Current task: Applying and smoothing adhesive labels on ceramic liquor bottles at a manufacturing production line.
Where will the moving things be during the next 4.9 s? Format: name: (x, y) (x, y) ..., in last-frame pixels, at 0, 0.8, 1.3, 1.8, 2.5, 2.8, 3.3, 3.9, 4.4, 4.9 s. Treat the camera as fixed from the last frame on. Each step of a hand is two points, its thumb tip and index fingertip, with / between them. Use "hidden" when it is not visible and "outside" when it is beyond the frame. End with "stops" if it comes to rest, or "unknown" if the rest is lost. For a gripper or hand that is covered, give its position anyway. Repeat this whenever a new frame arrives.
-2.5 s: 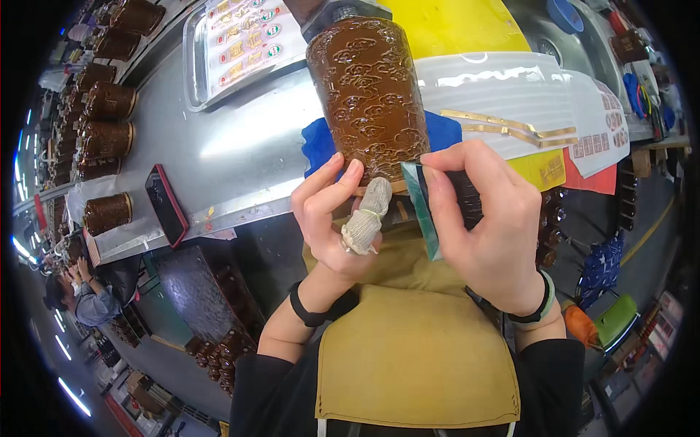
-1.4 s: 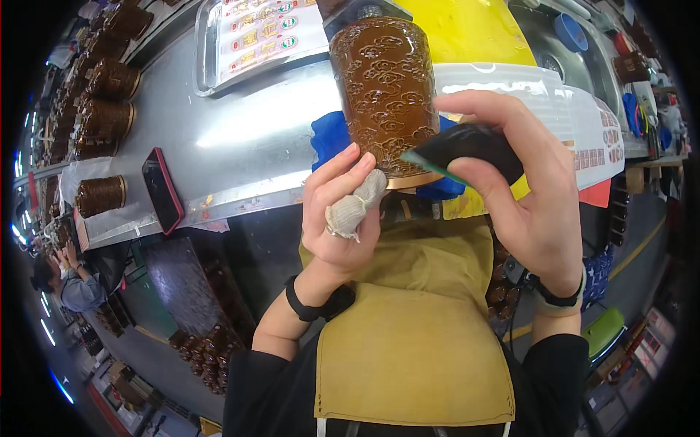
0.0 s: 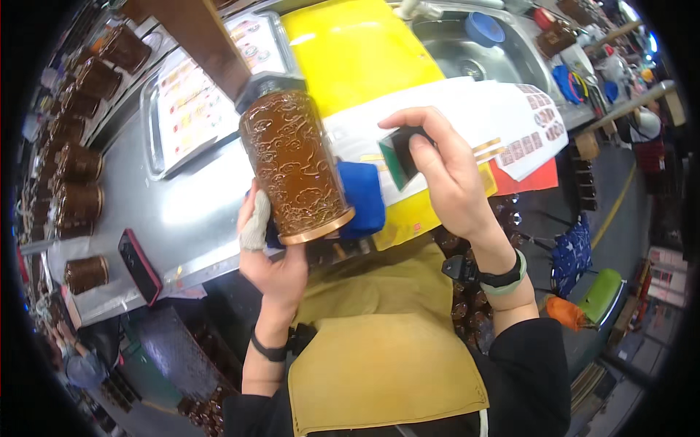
brown embossed ceramic bottle: (295, 162) (296, 162) (291, 162) (257, 170) (272, 166) (273, 166) (272, 166) (272, 166) (271, 165) (268, 161)
green and black squeegee: (401, 154) hidden hidden hidden (373, 141) (369, 156) (369, 156) (370, 156) (360, 137) (287, 160)
square gold character label: hidden hidden (451, 51) (266, 161) (284, 163) stops
left hand: (295, 221)/(265, 193) (299, 222)/(259, 179) (315, 211)/(261, 164) (338, 233)/(246, 151) (276, 156)/(265, 135) (288, 172)/(272, 145) (288, 172)/(270, 146) (286, 170)/(269, 144) (309, 176)/(264, 140) (225, 191)/(225, 161)
right hand: (405, 142)/(400, 127) (517, 83)/(515, 79) (455, 47)/(451, 45) (312, 155)/(283, 127) (317, 144)/(337, 136) (316, 159)/(337, 145) (316, 159)/(336, 144) (316, 159)/(336, 145) (351, 137)/(342, 100) (311, 217)/(286, 206)

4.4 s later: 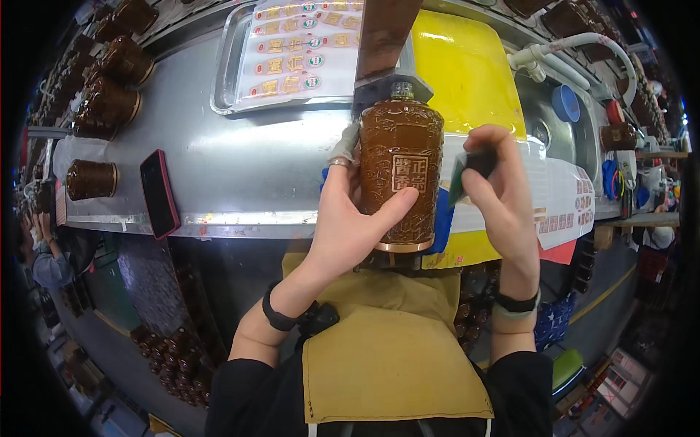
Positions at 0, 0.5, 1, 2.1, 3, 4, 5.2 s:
brown embossed ceramic bottle: (400, 173) (398, 167) (398, 167) (398, 167) (401, 261) (436, 398) (396, 382)
green and black squeegee: (468, 175) (414, 173) hidden (399, 212) (477, 214) hidden hidden
left hand: (411, 189)/(368, 130) (317, 166)/(316, 130) (265, 162)/(296, 132) (274, 155)/(321, 127) (366, 266)/(348, 141) (212, 141)/(256, 145) unknown
right hand: (460, 171)/(466, 135) (412, 233)/(400, 217) (424, 227)/(419, 213) (404, 249)/(391, 251) (478, 230)/(476, 200) (438, 405)/(436, 406) (419, 350)/(424, 348)

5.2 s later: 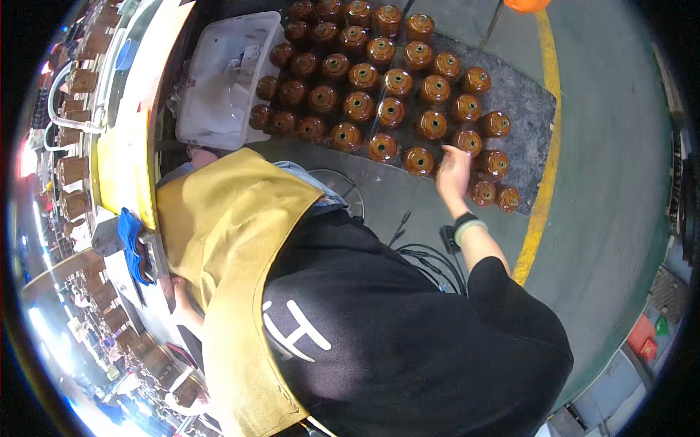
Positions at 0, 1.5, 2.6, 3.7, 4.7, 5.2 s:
right hand: (449, 157)/(447, 148) (482, 182)/(491, 182) (479, 182)/(490, 189) (484, 142)/(498, 144) (502, 183)/(514, 188) (510, 199)/(521, 207)

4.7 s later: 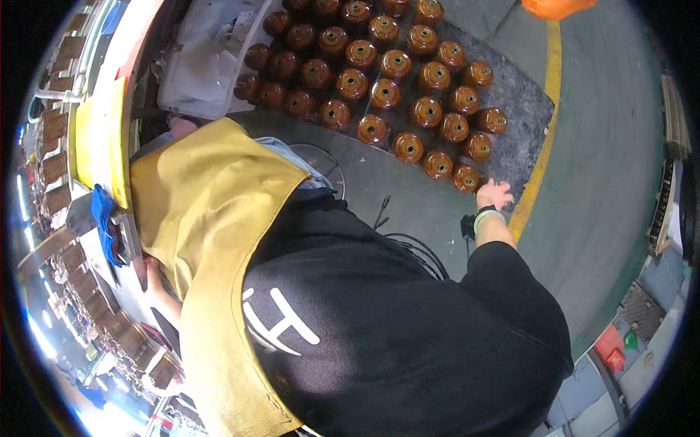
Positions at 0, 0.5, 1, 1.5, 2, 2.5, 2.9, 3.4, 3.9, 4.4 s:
brown embossed ceramic bottle: hidden hidden hidden hidden (51, 265) (51, 265) (59, 258) (55, 302) (79, 301) (86, 325)
pair of brown ceramic bottles: hidden hidden hidden hidden hidden (42, 211) (42, 211) (50, 198) (55, 163) (65, 145)
right hand: (491, 180)/(503, 186) (497, 196)/(507, 206) (492, 192)/(500, 205) (501, 137)/(502, 140) (77, 71)/(78, 72) (48, 192)/(43, 209) (55, 189)/(51, 211) (53, 184)/(51, 182) (49, 151)/(50, 150) (52, 152)/(55, 150)

